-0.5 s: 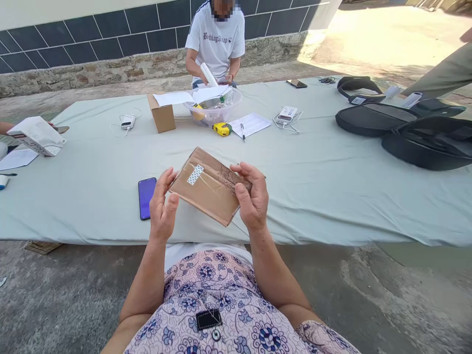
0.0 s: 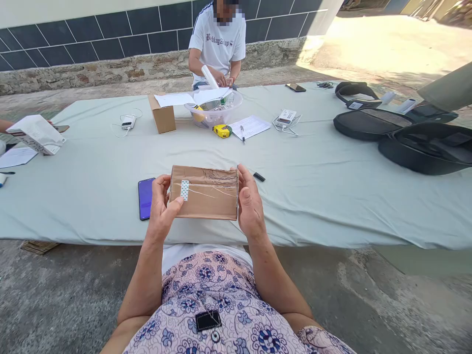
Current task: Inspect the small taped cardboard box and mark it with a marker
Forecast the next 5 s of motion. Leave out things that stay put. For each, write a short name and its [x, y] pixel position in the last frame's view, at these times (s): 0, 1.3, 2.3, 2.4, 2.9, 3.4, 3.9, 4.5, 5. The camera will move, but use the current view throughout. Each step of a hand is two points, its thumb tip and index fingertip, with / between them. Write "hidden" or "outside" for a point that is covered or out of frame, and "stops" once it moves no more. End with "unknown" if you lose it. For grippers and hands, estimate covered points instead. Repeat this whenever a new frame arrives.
small taped cardboard box with scribbles: [204, 193] [209, 190] [193, 184] [192, 184] [196, 186] [195, 182] [209, 189] [204, 188] [204, 188]
black marker pen: hidden [238, 169] [238, 169] [238, 169] [238, 169] [238, 169] [243, 179] [256, 174] [221, 204]
left hand: [181, 197]/[173, 179] [198, 196]/[185, 177] [179, 185]/[164, 172] [178, 185]/[162, 172] [181, 188]/[166, 173] [183, 186]/[169, 172] [195, 192]/[181, 175] [190, 189]/[177, 174] [190, 190]/[177, 174]
right hand: [243, 187]/[237, 165] [227, 189]/[232, 174] [242, 184]/[243, 172] [241, 184]/[242, 172] [235, 188]/[235, 177] [248, 178]/[247, 173] [241, 182]/[245, 175] [255, 187]/[260, 172] [225, 210]/[219, 202]

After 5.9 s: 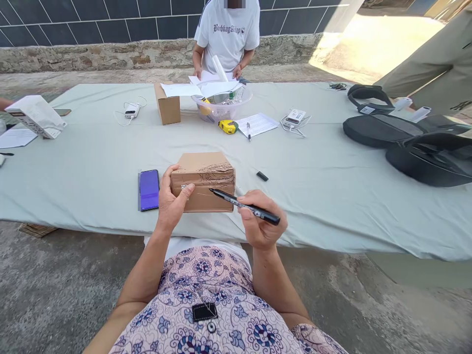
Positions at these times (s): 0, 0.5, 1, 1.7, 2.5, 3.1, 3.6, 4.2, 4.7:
small taped cardboard box with scribbles: [204, 182] [204, 181] [208, 173] [207, 158] stops
black marker pen: [245, 206] [246, 174] [239, 174] [241, 178] stops
smartphone with purple screen: [149, 190] [149, 190] [149, 190] [149, 190] [158, 192] [164, 194] [180, 191] [207, 185] [209, 187]
left hand: [192, 184]/[178, 166] [190, 184]/[177, 167] [193, 177]/[181, 160] [166, 175]/[161, 164] unknown
right hand: [240, 207]/[236, 201] [241, 177]/[239, 169] [235, 186]/[235, 177] [238, 187]/[236, 180] [236, 188]/[234, 181] [234, 189]/[232, 182] [224, 192]/[221, 187] [207, 217]/[209, 206] [207, 216]/[209, 209]

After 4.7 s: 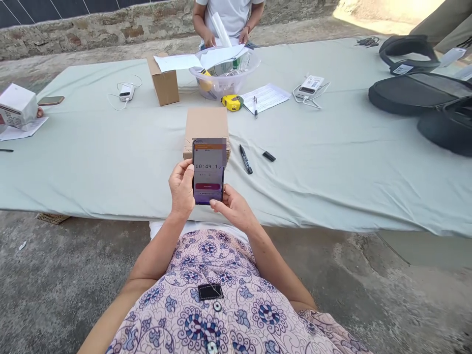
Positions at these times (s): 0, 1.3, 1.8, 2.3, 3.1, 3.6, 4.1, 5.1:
small taped cardboard box with scribbles: [206, 131] [206, 131] [206, 131] [204, 141] [209, 151] [205, 149] [208, 152] [209, 117]
smartphone with purple screen: [209, 171] [154, 175] stops
left hand: [195, 162]/[193, 162] [145, 167]/[145, 170] [143, 160]/[141, 155] [193, 173]/[187, 160] [194, 174]/[186, 160] [194, 173]/[185, 158] [188, 179]/[181, 166] [198, 175]/[186, 170]
right hand: [208, 200]/[211, 194] [207, 197]/[204, 190] [226, 174]/[229, 163] [220, 175]/[224, 160] [233, 178]/[241, 158] [243, 172]/[249, 152] [236, 175]/[244, 165] [228, 178]/[244, 154]

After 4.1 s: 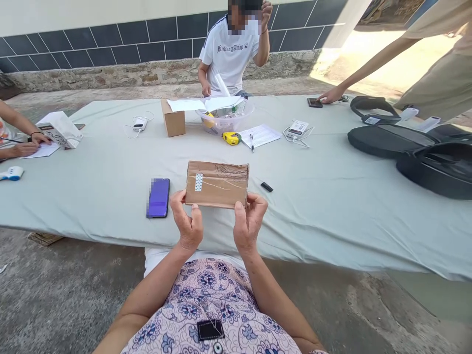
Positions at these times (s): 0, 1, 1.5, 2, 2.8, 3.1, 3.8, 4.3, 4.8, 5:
small taped cardboard box with scribbles: [218, 185] [216, 162] [239, 170] [233, 170] [219, 187] [222, 194] [230, 188] [226, 190] [229, 194] [227, 177]
left hand: [192, 203]/[187, 191] [202, 201]/[191, 195] [203, 200]/[195, 185] [197, 200]/[198, 181] [178, 198]/[185, 180] [180, 200]/[189, 182] [205, 237]/[187, 179] [205, 238]/[185, 176] [165, 193]/[188, 183] [163, 182]/[187, 182]
right hand: [237, 203]/[245, 194] [231, 205]/[245, 185] [209, 215]/[211, 196] [205, 221]/[201, 203] [272, 193]/[280, 181] [262, 192]/[272, 176] [274, 197]/[278, 187] [268, 196]/[272, 187] [269, 198]/[280, 180] [263, 172]/[275, 145]

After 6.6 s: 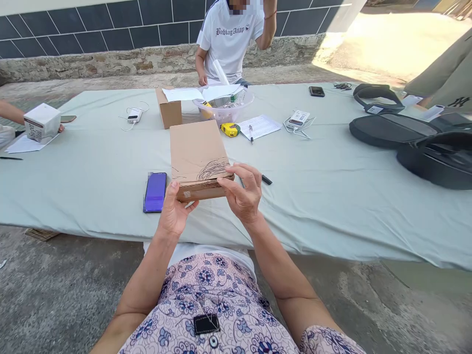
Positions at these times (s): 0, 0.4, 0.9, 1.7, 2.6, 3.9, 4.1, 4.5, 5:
small taped cardboard box with scribbles: [200, 160] [193, 154] [197, 155] [196, 160] [196, 166] stops
left hand: [177, 178]/[181, 178] [177, 180]/[171, 177] [179, 180]/[170, 176] [182, 181]/[172, 179] [186, 183]/[173, 181] [184, 181]/[173, 180] [184, 182]/[173, 180] [184, 182]/[173, 180] [174, 178]/[172, 178]
right hand: [225, 179]/[214, 183] [219, 179]/[215, 181] [218, 183]/[216, 187] [217, 183]/[215, 188] [216, 190]/[212, 194] [213, 189]/[210, 190] [212, 189]/[210, 192] [212, 189]/[210, 191] [229, 179]/[225, 177]

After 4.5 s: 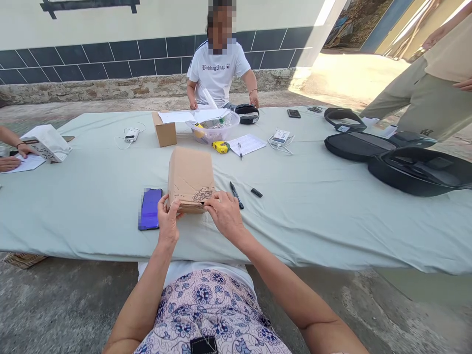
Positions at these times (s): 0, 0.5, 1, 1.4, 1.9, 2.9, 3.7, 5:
small taped cardboard box with scribbles: [191, 182] [190, 181] [198, 197] [202, 196] [197, 196] [195, 197] [197, 198] [196, 220]
left hand: [179, 197]/[169, 195] [170, 193]/[168, 194] [173, 197]/[175, 197] [185, 202]/[178, 201] [182, 209]/[171, 191] [174, 204]/[164, 189] [159, 206]/[153, 195] unknown
right hand: [206, 203]/[204, 206] [221, 193]/[218, 191] [222, 202]/[223, 182] [227, 198]/[225, 182] [208, 199]/[218, 176] [189, 210]/[197, 207] [235, 194]/[247, 184] [249, 200]/[229, 193]

